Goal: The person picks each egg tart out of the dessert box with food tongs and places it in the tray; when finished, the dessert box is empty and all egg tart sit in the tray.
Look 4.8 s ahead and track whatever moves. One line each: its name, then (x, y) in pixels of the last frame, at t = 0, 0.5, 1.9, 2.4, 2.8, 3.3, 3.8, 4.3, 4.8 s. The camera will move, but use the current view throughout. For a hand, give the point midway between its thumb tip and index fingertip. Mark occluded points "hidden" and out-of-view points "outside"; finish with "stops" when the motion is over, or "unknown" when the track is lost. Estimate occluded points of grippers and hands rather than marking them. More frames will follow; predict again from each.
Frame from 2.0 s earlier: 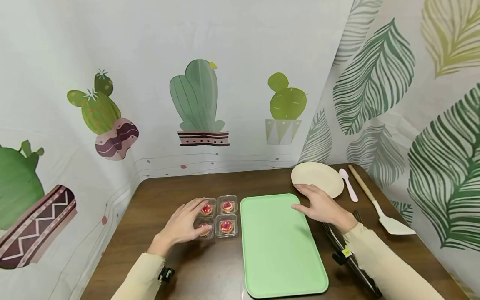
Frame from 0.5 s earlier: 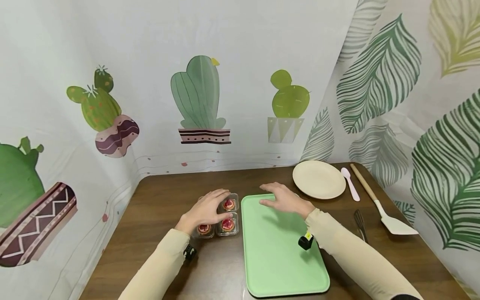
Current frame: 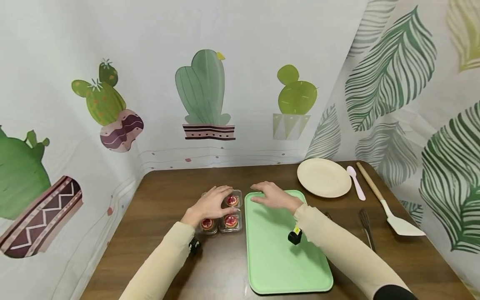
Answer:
right hand: (252, 194) (243, 194) stops

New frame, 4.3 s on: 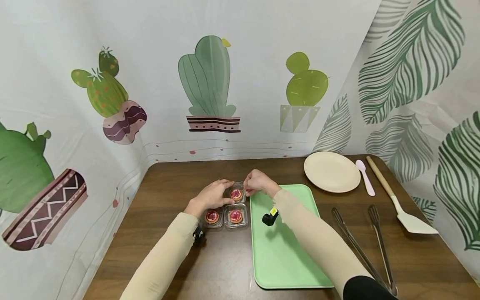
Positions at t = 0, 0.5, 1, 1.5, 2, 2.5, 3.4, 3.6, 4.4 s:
clear plastic dessert box lid: (236, 193) (235, 193) (235, 192) (235, 191) (237, 190) (239, 190) (239, 183) (240, 182) (243, 180)
right hand: (246, 187) (245, 188) (244, 188) (244, 186) (246, 185) (248, 183) (250, 179) (251, 178) (255, 179)

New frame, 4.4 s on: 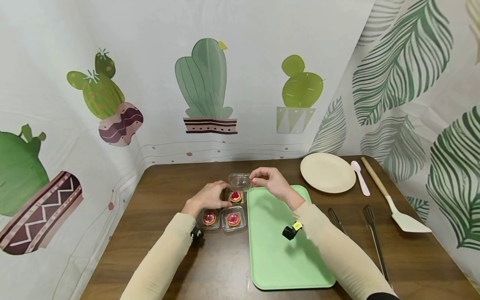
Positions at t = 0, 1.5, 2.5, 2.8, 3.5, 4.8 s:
clear plastic dessert box lid: (240, 181) (242, 189) (241, 193) (240, 196) (235, 203) (235, 202)
left hand: (232, 196) (231, 193) (236, 194) (237, 196) (240, 204) (242, 203)
right hand: (252, 180) (254, 195) (255, 200) (256, 204) (257, 211) (253, 202)

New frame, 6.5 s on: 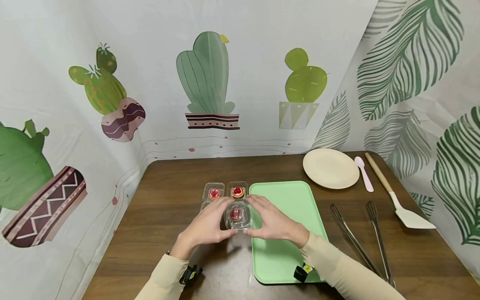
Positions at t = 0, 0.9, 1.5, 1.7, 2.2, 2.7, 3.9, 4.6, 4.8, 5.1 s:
clear plastic dessert box lid: (238, 215) (237, 228) (236, 236) stops
left hand: (236, 216) (232, 229) (233, 236) (233, 236) (232, 238) (231, 237) (230, 221) (234, 211) stops
right hand: (246, 215) (242, 229) (243, 234) (243, 235) (243, 237) (243, 238) (241, 211) (243, 204) stops

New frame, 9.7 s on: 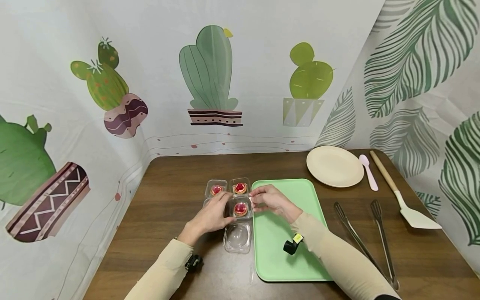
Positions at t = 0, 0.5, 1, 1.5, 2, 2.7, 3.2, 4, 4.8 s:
clear plastic dessert box lid: (241, 207) (242, 203) (246, 193) (247, 189) (247, 187) (243, 191) (241, 195) (240, 199) (240, 204)
right hand: (251, 200) (256, 195) (260, 191) (260, 190) (262, 192) (259, 201) (257, 204) (260, 206) (260, 209)

